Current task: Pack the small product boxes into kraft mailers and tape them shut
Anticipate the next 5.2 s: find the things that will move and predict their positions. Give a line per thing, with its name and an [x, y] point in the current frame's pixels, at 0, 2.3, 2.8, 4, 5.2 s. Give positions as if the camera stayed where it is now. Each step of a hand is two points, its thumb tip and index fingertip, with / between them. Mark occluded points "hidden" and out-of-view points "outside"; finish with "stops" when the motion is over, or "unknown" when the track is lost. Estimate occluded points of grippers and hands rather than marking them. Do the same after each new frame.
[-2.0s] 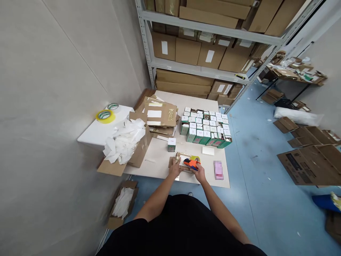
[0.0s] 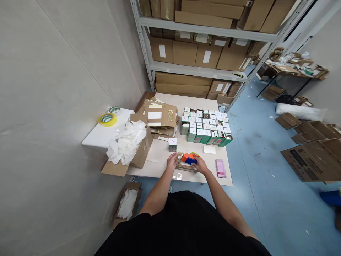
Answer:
orange and blue tape dispenser: [189, 159] [185, 159] [186, 160] [194, 160] [212, 164]
left hand: [178, 153]/[177, 153] [178, 164]/[179, 154] [178, 165]/[178, 155] [181, 166]/[182, 155] [179, 168]/[182, 155]
right hand: [192, 163]/[191, 158] [187, 158]/[189, 159] [187, 158]/[190, 159] [194, 159]/[198, 160] [211, 163]/[214, 163]

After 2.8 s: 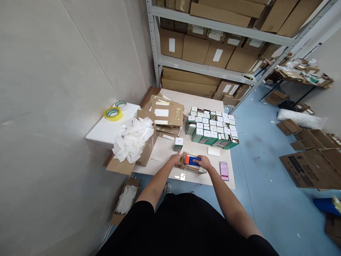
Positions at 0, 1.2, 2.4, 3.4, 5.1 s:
small kraft mailer box: [192, 164] [193, 163] [194, 161] [193, 162] [198, 159]
orange and blue tape dispenser: [192, 161] [200, 162] [216, 166] [216, 169] [216, 169]
right hand: [193, 159]/[195, 160] [200, 161]/[204, 162] [217, 166]/[219, 166] [203, 163]/[204, 164] [216, 163]/[210, 165]

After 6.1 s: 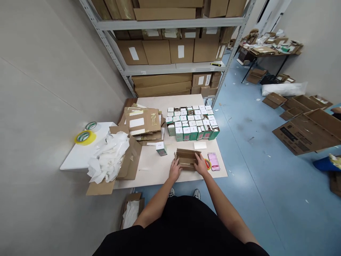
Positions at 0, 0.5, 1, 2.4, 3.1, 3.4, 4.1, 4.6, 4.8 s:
small kraft mailer box: [188, 159] [182, 166] [159, 180] [139, 191] [156, 176] [173, 164] [182, 159] [178, 160] [178, 160]
crumpled white packing paper: hidden hidden hidden [108, 162] [146, 156] [173, 160] [178, 158] stops
left hand: [181, 168]/[182, 168] [176, 177]/[178, 177] [156, 197]/[158, 197] [139, 206]/[140, 205] [156, 188]/[156, 187] [171, 177]/[171, 176] [176, 168]/[177, 165] [157, 149]/[155, 143] [155, 148]/[152, 145]
right hand: [196, 163]/[195, 154] [191, 159]/[190, 150] [160, 160]/[158, 152] [101, 166]/[100, 166] [153, 159]/[147, 158] [179, 165]/[175, 161] [184, 155]/[183, 152] [162, 144]/[162, 143] [156, 146]/[154, 147]

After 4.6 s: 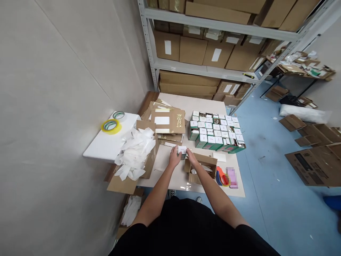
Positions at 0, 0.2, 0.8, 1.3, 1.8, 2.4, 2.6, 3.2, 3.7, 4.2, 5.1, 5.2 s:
small kraft mailer box: [202, 169] [202, 169] [202, 169] [202, 169] [205, 170] [208, 170] [206, 175] [175, 176] [169, 173] [180, 166] [197, 168] [199, 168]
green and white product box: [182, 152] [176, 153] [177, 152] [205, 165] [205, 166] [205, 171] [204, 177] [175, 177] [168, 173] [179, 167] [202, 167] [202, 167]
white packing paper strip: hidden hidden hidden hidden hidden hidden hidden hidden [150, 139] [176, 149] [197, 163] [197, 163]
left hand: [180, 152]/[178, 146] [177, 151]/[173, 146] [167, 150]/[165, 145] [194, 161]/[193, 156] [196, 176]/[196, 159] [200, 180]/[201, 180] [199, 187]/[200, 187] [169, 191]/[171, 190] [161, 187]/[164, 185] [173, 177]/[175, 177] unknown
right hand: [187, 148]/[184, 147] [180, 149]/[176, 149] [189, 153]/[189, 151] [215, 167]/[217, 163] [220, 169]/[221, 164] [213, 169]/[210, 161] [208, 168]/[206, 159] [160, 156]/[154, 148] [150, 146]/[148, 146] [182, 153]/[179, 152] [215, 176]/[214, 171] [215, 177]/[213, 172]

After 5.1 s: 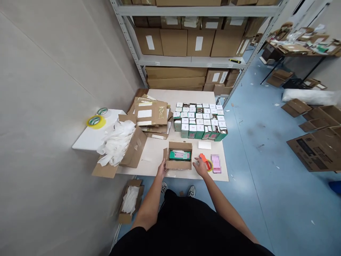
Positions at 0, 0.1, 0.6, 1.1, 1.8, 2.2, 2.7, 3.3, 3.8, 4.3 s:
orange and blue tape dispenser: [205, 162] [205, 162] [205, 162] [205, 162] [201, 159] [203, 161] [193, 152] [185, 156] [185, 155] [184, 151]
right hand: [194, 163]/[194, 158] [194, 164]/[194, 159] [192, 172]/[190, 160] [190, 160]/[194, 158] [202, 162]/[203, 156] [199, 164]/[202, 162] [191, 157]/[192, 153] [182, 163]/[183, 157] [183, 158]/[185, 157] [184, 154]/[185, 155]

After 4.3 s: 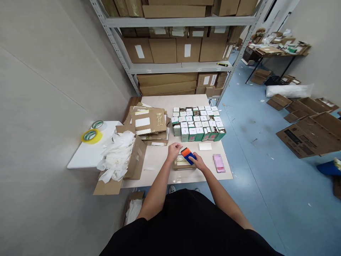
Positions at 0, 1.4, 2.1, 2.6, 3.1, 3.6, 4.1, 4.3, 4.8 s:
small kraft mailer box: [184, 162] [184, 162] [187, 162] [187, 161] [173, 162] [171, 161] [190, 162] [190, 161] [177, 159]
orange and blue tape dispenser: [188, 155] [192, 159] [195, 159] [212, 160] [185, 160] [175, 158] [195, 160] [209, 164] [185, 157]
right hand: [190, 158]/[190, 158] [191, 159]/[196, 159] [194, 159]/[200, 158] [211, 160]/[216, 160] [184, 158]/[190, 159] [172, 158]/[179, 155] [195, 160]/[202, 159] [207, 163]/[214, 165] [185, 157]/[191, 158]

